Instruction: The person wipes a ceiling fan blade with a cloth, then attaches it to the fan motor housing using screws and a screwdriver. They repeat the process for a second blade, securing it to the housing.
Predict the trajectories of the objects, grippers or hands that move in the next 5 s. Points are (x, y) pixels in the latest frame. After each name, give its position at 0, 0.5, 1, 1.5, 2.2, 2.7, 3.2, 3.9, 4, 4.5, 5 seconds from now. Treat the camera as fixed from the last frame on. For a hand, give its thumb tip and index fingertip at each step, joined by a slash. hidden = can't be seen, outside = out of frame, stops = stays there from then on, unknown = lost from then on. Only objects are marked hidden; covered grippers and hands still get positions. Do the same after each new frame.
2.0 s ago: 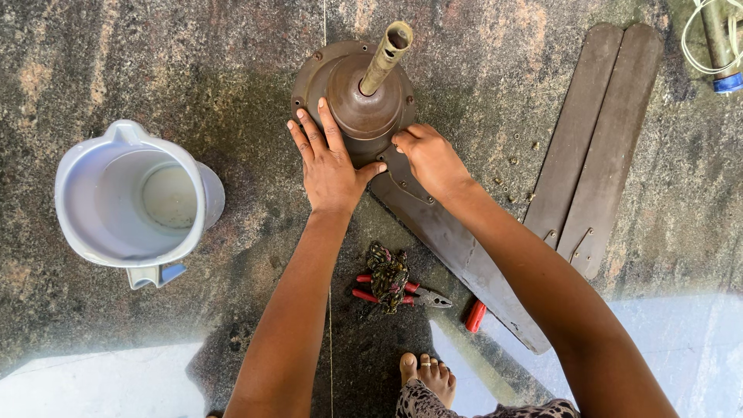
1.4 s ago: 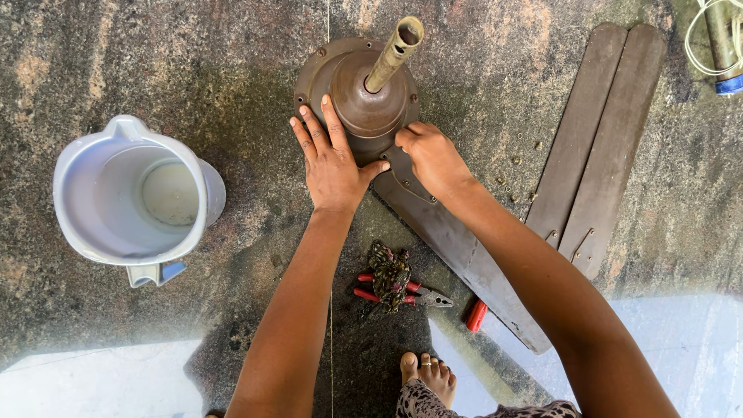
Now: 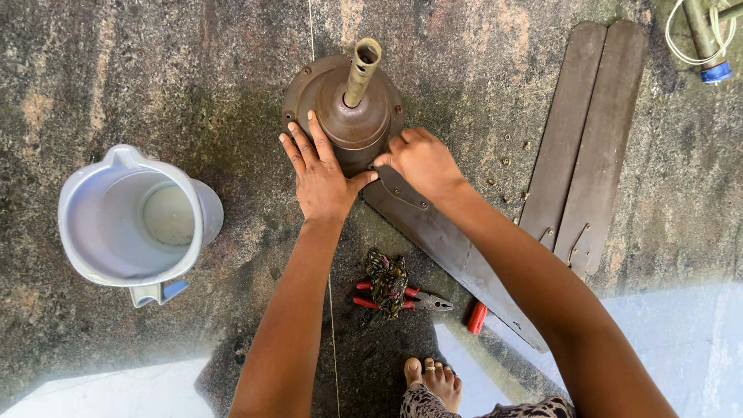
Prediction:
small brass screw: hidden hidden hidden hidden (380, 187) (350, 205) (333, 163) (332, 170) (331, 177) (363, 197) (368, 195)
left hand: (379, 179)/(308, 112) (374, 180)/(304, 114) (372, 183)/(300, 116) (469, 199)/(474, 188) (379, 189)/(372, 184) (351, 210)/(350, 206) (334, 166)/(332, 160) (330, 173)/(326, 166) (329, 182)/(327, 175) (362, 203)/(360, 195) (369, 199)/(370, 188)
right hand: (379, 163)/(398, 149) (393, 159)/(390, 150) (485, 168)/(476, 154) (498, 191)/(499, 188) (415, 184)/(421, 170) (383, 170)/(381, 165) (444, 189)/(445, 185) (427, 177)/(428, 170) (404, 175)/(401, 167) (377, 166)/(377, 162) (376, 209)/(371, 188)

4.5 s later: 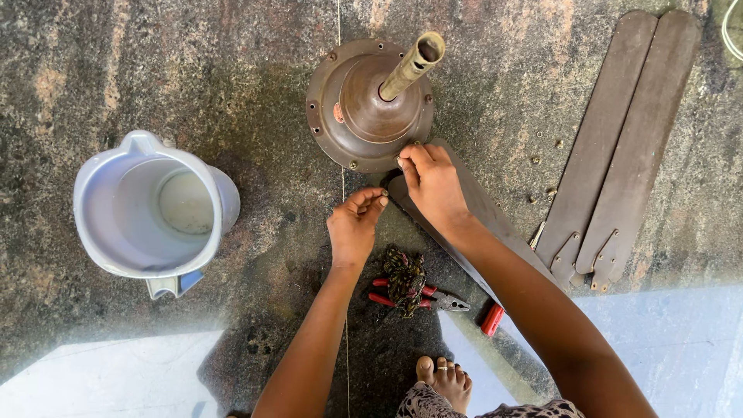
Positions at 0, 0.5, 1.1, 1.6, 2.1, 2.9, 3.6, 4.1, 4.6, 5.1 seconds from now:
small brass screw: (384, 194) (391, 194) (404, 167) (400, 164) (400, 163) (396, 168) hidden hidden hidden (410, 159)
left hand: (383, 200)/(381, 192) (391, 197)/(392, 186) (395, 176)/(339, 133) (393, 173)/(345, 135) (391, 181)/(347, 133) (390, 180)/(346, 132) (369, 170)/(328, 90) stops
right hand: (402, 163)/(403, 159) (400, 210)/(396, 188) (414, 169)/(414, 159) (411, 171)/(405, 160) (410, 173)/(402, 162) (396, 168)/(402, 160) (394, 164)/(405, 159) (403, 170)/(399, 159) (403, 180)/(397, 160) (397, 176)/(407, 163)

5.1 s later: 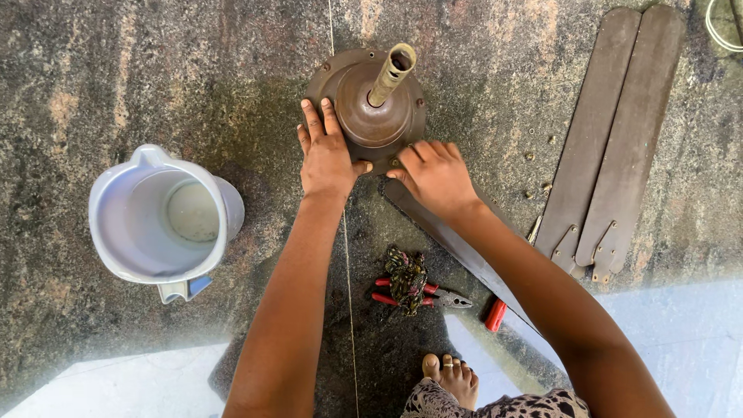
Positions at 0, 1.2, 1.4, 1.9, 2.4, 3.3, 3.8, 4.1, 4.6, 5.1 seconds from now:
brown fan motor housing with downrod: (367, 109) (367, 109) (367, 109) (383, 112) (384, 103) (382, 109) (380, 109) (383, 112) (379, 117) (375, 118)
brown fan blade: (474, 242) (474, 242) (474, 242) (490, 253) (550, 165) (620, 51) (543, 20) (514, 14) (523, 30) (522, 50)
dark patterned cloth: (405, 279) (405, 279) (405, 279) (405, 279) (405, 279) (405, 279) (405, 279) (405, 279) (405, 279) (417, 250)
left hand: (368, 171)/(322, 98) (360, 173)/(312, 96) (359, 171)/(310, 97) (389, 117)/(360, 61) (388, 91)/(375, 62) (402, 95)/(352, 82) (391, 88)/(347, 116) (395, 75)/(355, 86) (390, 90)/(342, 100) (391, 88)/(353, 80)
right hand: (394, 173)/(404, 161) (388, 166)/(395, 169) (422, 169)/(431, 168) (513, 235)/(511, 231) (548, 142)/(556, 141) (537, 135)/(557, 111) (476, 129)/(482, 101) (540, 157)/(551, 141) (486, 182)/(484, 176) (439, 251)/(424, 235)

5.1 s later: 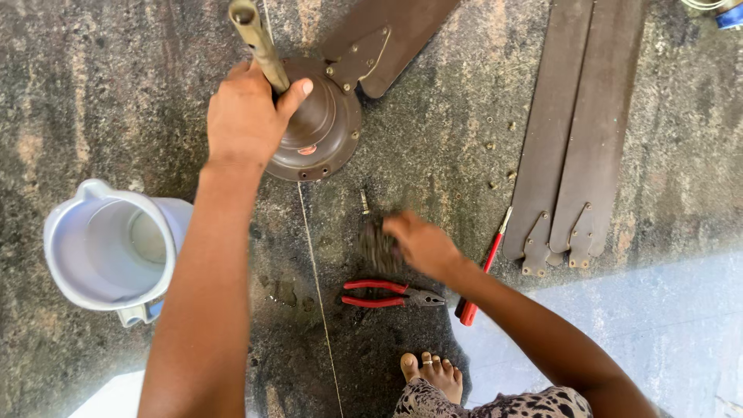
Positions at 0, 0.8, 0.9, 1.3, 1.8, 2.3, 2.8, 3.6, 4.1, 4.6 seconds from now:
brown fan motor housing with downrod: (302, 120) (307, 104) (301, 105) (314, 117) (315, 115) (307, 116) stops
brown fan blade: (389, 35) outside outside (485, 118) (493, 122) (493, 132) stops
dark patterned cloth: (381, 245) (388, 202) stops
red screwdriver: (485, 273) (474, 215) (490, 152) outside (403, 49) (407, 58) (370, 49) (374, 52) (359, 72) (376, 63)
left hand: (309, 87)/(273, 84) (356, 143)/(256, 80) (350, 141)/(252, 91) (330, 168)/(271, 81) (331, 170)/(280, 79) (332, 173)/(283, 82) (331, 173)/(283, 82) (332, 171)/(285, 81) (335, 167)/(267, 60) (351, 109)/(339, 75)
right hand: (407, 243)/(389, 229) (493, 202)/(472, 207) (518, 150)/(504, 145) (440, 12)/outside (403, 68)/(413, 33) (406, 77)/(415, 48) (370, 75)/(376, 43) (380, 60)/(380, 38) (357, 83)/(366, 69) (369, 80)/(380, 61)

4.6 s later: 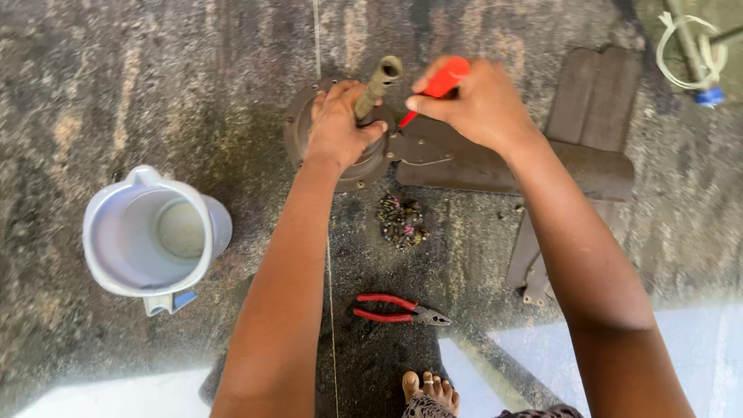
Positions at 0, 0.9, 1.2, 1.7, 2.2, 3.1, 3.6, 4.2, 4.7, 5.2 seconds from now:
red screwdriver: (433, 89) (393, 122) (418, 112) (415, 118) (448, 110) (446, 111) (447, 106) (446, 104) stops
left hand: (380, 129)/(373, 98) (370, 127)/(355, 82) (369, 130)/(359, 92) (371, 126)/(355, 79) (371, 124)/(362, 90) stops
right hand: (411, 104)/(421, 90) (424, 113)/(427, 106) (432, 100)/(443, 103) (417, 86)/(459, 106) (499, 122)/(470, 86) (501, 128)/(472, 94) (501, 123)/(471, 90) (500, 120)/(469, 89) (491, 118)/(464, 89) (490, 113)/(461, 84)

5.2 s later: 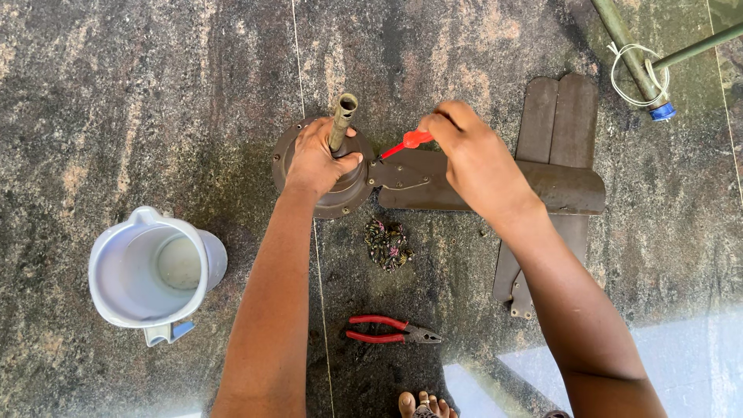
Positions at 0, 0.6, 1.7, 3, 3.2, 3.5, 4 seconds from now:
red screwdriver: (412, 139) (407, 136) (410, 139) (408, 140) (397, 153) (402, 154) (410, 156)
right hand: (454, 146)/(426, 124) (410, 127)/(412, 103) (411, 114)/(429, 110) (408, 110)/(418, 97) (410, 157)/(411, 147) (410, 147)/(426, 140) (431, 167)/(418, 157)

